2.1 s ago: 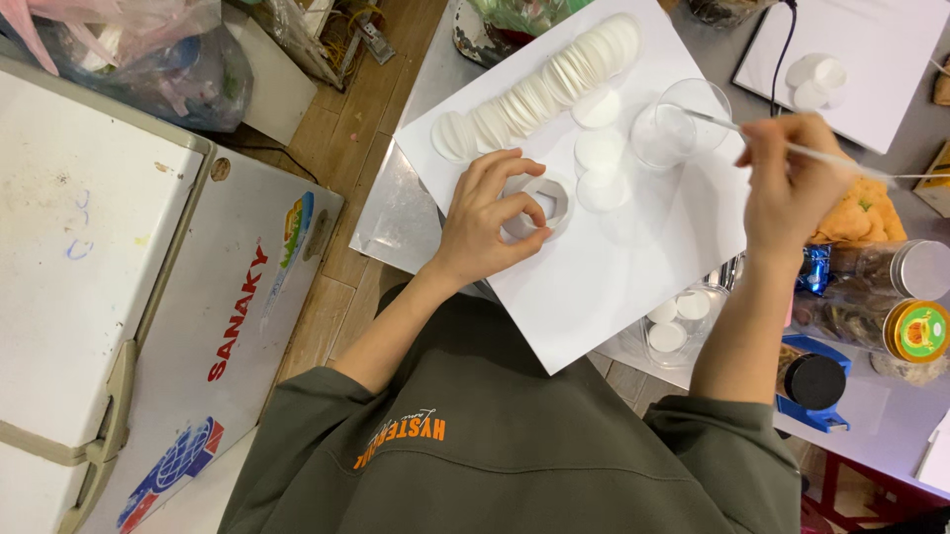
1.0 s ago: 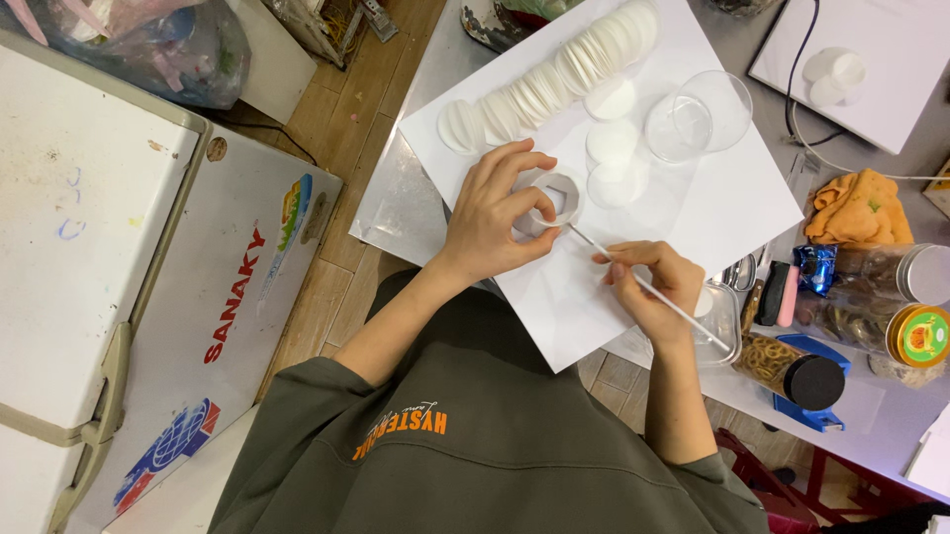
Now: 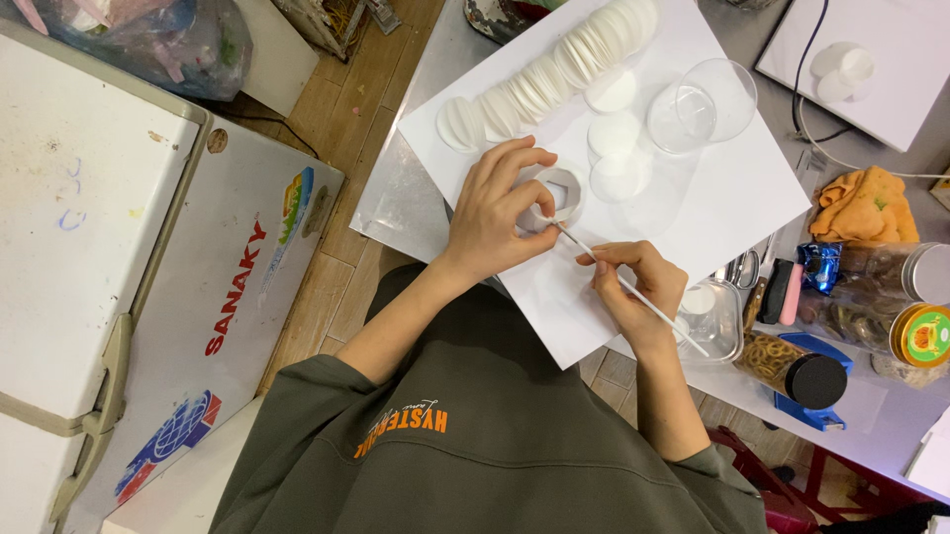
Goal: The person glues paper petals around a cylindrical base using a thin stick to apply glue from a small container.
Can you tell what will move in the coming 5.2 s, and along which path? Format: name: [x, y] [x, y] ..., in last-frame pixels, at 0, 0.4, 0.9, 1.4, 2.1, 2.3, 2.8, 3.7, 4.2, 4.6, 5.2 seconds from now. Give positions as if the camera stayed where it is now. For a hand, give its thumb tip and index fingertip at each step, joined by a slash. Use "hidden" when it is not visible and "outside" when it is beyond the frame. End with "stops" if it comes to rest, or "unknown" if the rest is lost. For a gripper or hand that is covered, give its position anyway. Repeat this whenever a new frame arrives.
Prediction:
thin white glue brush: [632, 289] [688, 206] [647, 171] [679, 175] [632, 252] [635, 250] [651, 248] [646, 243] [639, 238] [646, 237] [621, 224]
round white paper petal: [616, 178] [616, 178] [608, 184] [634, 200] [559, 252] [560, 250] [563, 248] [560, 248] [562, 240] stops
left hand: [551, 225]/[535, 217] [532, 229]/[537, 224] [553, 236]/[542, 230] [519, 233]/[526, 221] [541, 249]/[526, 249] [544, 240]/[535, 244] [549, 236]/[533, 251] [546, 237]/[525, 247] [564, 244]/[553, 233] [561, 240]/[558, 230] [557, 243]/[542, 231]
right hand: [600, 262]/[602, 261] [653, 200]/[655, 189] [598, 202]/[626, 182] [620, 202]/[656, 195] [583, 245]/[624, 250] [582, 244]/[624, 248] [586, 240]/[636, 251] [582, 235]/[627, 244] [576, 232]/[621, 240] [576, 236]/[615, 245] [579, 239]/[607, 248]

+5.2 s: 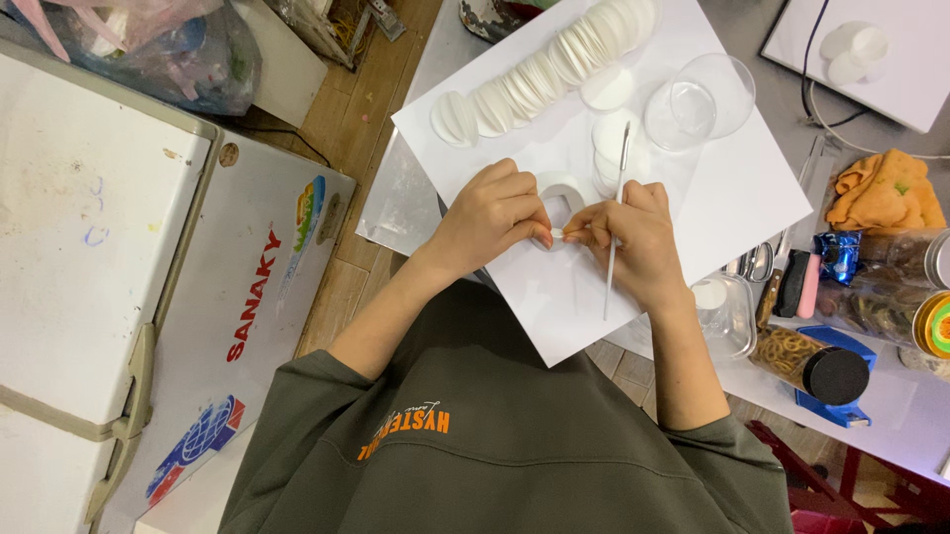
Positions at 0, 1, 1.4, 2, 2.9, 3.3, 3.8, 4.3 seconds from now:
thin white glue brush: [616, 220] [801, 186] [648, 281] [648, 283] [658, 280] [679, 273] [697, 254] [702, 255]
cylindrical base with white petals: [557, 208] [544, 206] [528, 204] [531, 205] [523, 213] [527, 211] [546, 214] [553, 222]
left hand: [552, 241]/[536, 229] [542, 247]/[531, 229] [544, 236]/[521, 225] [551, 246]/[538, 184] [556, 254]/[538, 160] [550, 255]/[526, 157] [548, 260]/[549, 169] [567, 179]/[570, 138]
right hand: [575, 236]/[602, 245] [806, 153]/[764, 140] [615, 259]/[622, 256] [614, 255]/[617, 256] [633, 253]/[638, 253] [657, 241]/[663, 239] [695, 232]/[686, 208] [710, 232]/[689, 211]

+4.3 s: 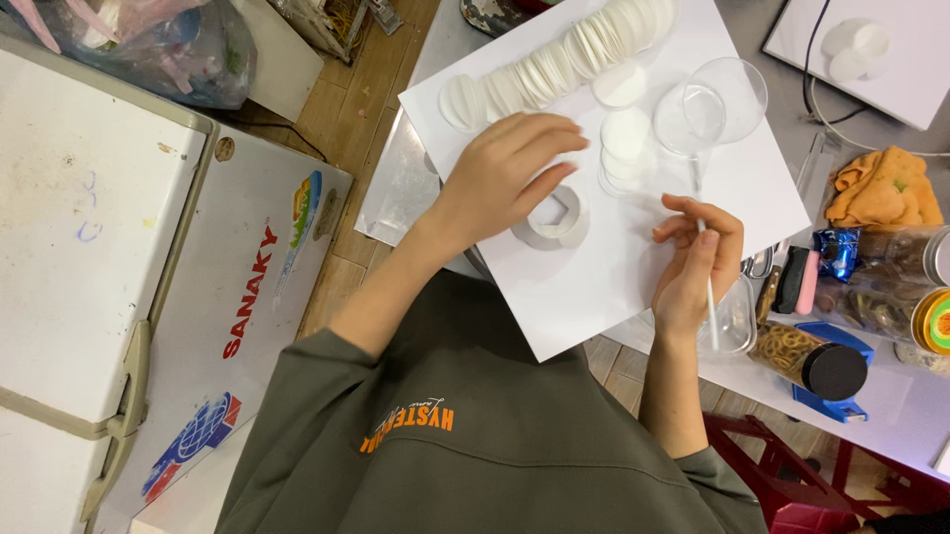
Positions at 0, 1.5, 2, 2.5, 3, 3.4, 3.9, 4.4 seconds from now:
thin white glue brush: [705, 252] [720, 239] [684, 218] [676, 226] [663, 221] [687, 228] [690, 231] [691, 237]
cylindrical base with white petals: [551, 217] [551, 217] [551, 217] [551, 217] [551, 217] [554, 213] [549, 213] [519, 200]
round white paper petal: [626, 132] [638, 136] [628, 187] [619, 190] [626, 199] [645, 196] [647, 197] [648, 206]
left hand: [569, 175]/[573, 133] [632, 158]/[636, 115] [625, 179]/[620, 160] [595, 177]/[589, 154] [594, 200]/[594, 183] [554, 235]/[565, 174] [558, 235]/[574, 188] [447, 159]/[535, 134]
right hand: [714, 229]/[692, 207] [715, 211]/[694, 198] [631, 191]/[661, 184] [637, 192]/[657, 188] [614, 203]/[642, 186] [644, 192]/[667, 192] [649, 196]/[670, 200] [649, 202]/[671, 209]

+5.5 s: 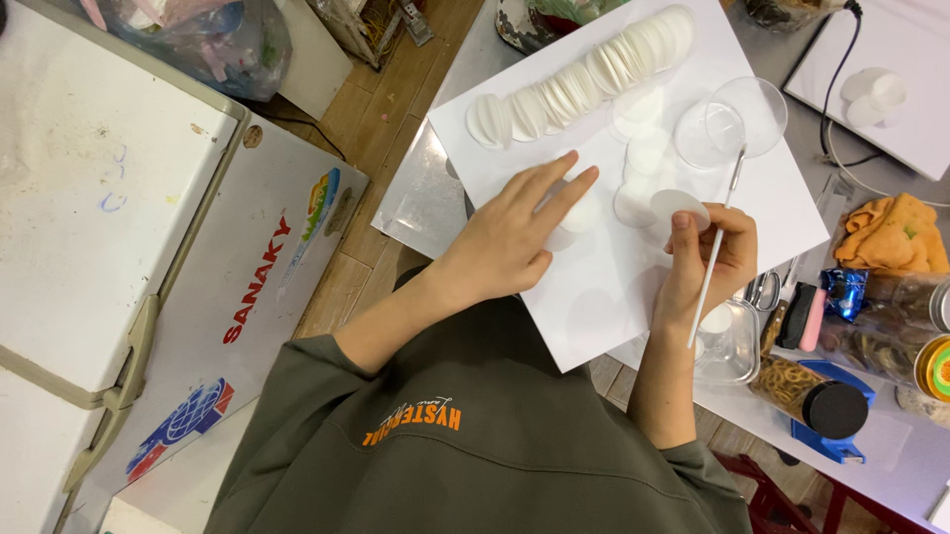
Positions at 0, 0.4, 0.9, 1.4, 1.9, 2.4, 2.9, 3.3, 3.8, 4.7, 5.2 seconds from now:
thin white glue brush: [715, 248] [692, 251] [629, 276] [626, 258] [625, 259] [623, 258] [622, 258] [626, 256] [620, 252] [621, 258] [618, 248]
cylindrical base with white petals: [567, 212] [556, 209] [563, 198] [563, 196] stops
round white paper petal: [678, 212] [671, 227] [563, 243] [560, 240] [561, 241] [561, 242] [562, 240] [563, 240] [564, 238] [560, 235] [560, 230]
left hand: [542, 255]/[585, 173] [531, 243]/[568, 176] [542, 233]/[528, 235] [540, 231]/[524, 234] [540, 234]/[524, 235] [541, 236]/[526, 238] [542, 232]/[527, 236] [543, 233]/[528, 237] [543, 233]/[527, 238] [573, 219]/[557, 221] [574, 210]/[554, 210]
right hand: [678, 212]/[699, 217] [659, 224]/[665, 225] [579, 242]/[624, 256] [584, 221]/[623, 242] [584, 222]/[623, 243] [583, 220]/[620, 243] [582, 218]/[619, 241] [587, 216]/[619, 239] [585, 214]/[615, 234] [584, 222]/[616, 237] [585, 210]/[618, 228]

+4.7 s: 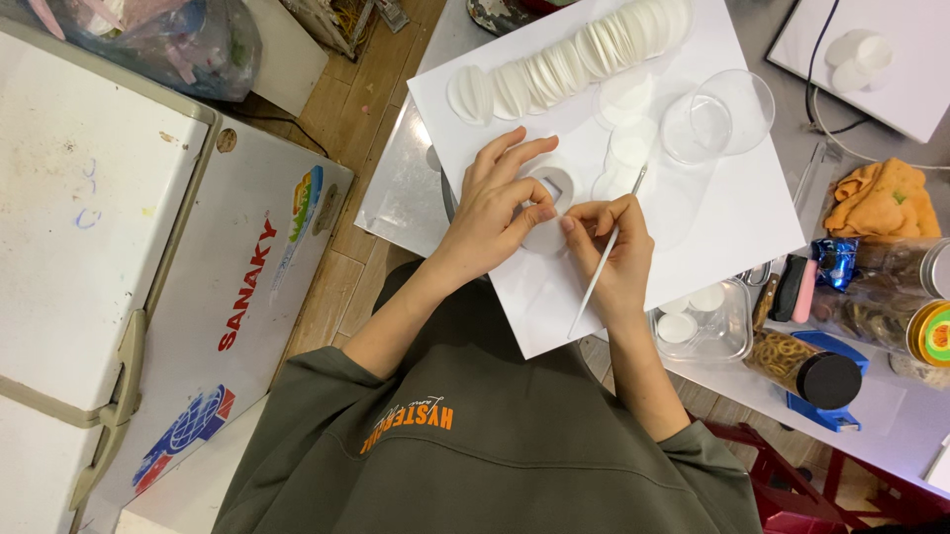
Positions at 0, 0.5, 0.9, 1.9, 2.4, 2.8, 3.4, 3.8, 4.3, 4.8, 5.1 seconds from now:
thin white glue brush: [607, 252] [604, 242] [612, 246] [606, 249] [604, 246] [601, 246] [604, 240] [601, 230] [655, 202] [783, 137] [713, 256]
cylindrical base with white petals: [546, 185] [543, 184] [547, 181] [545, 186] [545, 186] [545, 186] [548, 186] [555, 192] [552, 201] [562, 200] [554, 201]
left hand: [557, 215]/[541, 217] [557, 205]/[537, 206] [542, 185]/[551, 178] [525, 213]/[508, 222] [526, 213]/[510, 224] [528, 214]/[510, 226] [553, 227]/[541, 212] [546, 234]/[536, 218] [544, 226]/[536, 217] [569, 236]/[548, 220] [560, 233]/[552, 217]
right hand: [569, 217]/[601, 231] [569, 204]/[603, 221] [578, 211]/[608, 224] [569, 217]/[607, 227] [566, 218]/[602, 227] [565, 218]/[602, 226] [563, 218]/[602, 224] [574, 229]/[592, 236] [603, 220]/[622, 179] [728, 115]/[756, 141] [681, 227]/[675, 223]

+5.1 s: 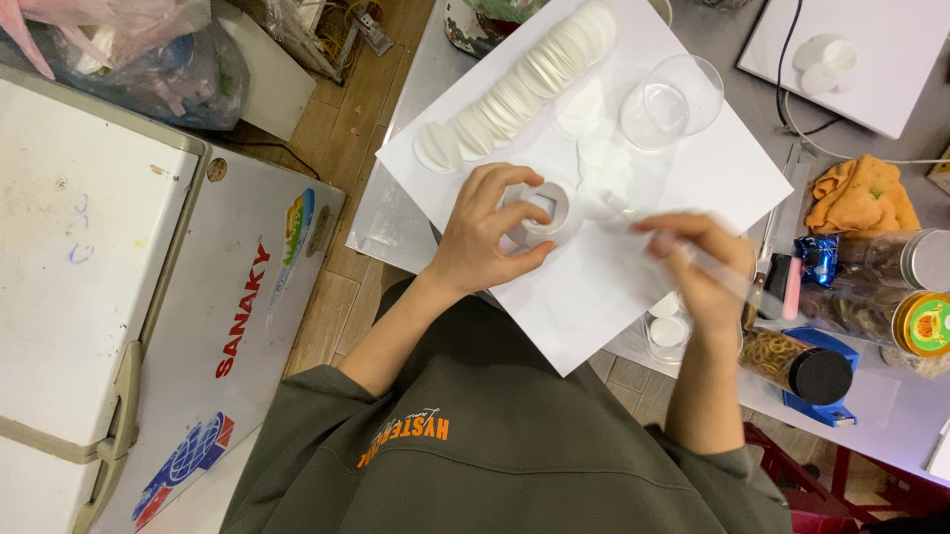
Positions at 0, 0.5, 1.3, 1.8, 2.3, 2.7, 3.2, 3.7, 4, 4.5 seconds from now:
thin white glue brush: [698, 258] [648, 288] [653, 207] [660, 203] [618, 255] [614, 247] [609, 246] [607, 242] [610, 239] [757, 179]
round white paper petal: [604, 193] [604, 193] [609, 203] [614, 212] [566, 249] [545, 248] [547, 246] [547, 246] [549, 249] hidden
left hand: [548, 243]/[539, 227] [541, 241]/[530, 211] [512, 239]/[524, 224] [525, 237]/[531, 223] [548, 255]/[537, 242] [530, 233]/[515, 240] [531, 234]/[515, 242] [548, 245]/[540, 234] [551, 235]/[540, 231] [550, 249]/[537, 237]
right hand: [665, 232]/[659, 228] [611, 259]/[607, 254] [589, 224]/[626, 180] [596, 224]/[624, 180] [559, 261]/[592, 211] [565, 242]/[584, 203] [568, 238]/[588, 197] [562, 238]/[585, 194] [564, 241]/[567, 200] [759, 148]/[747, 117]

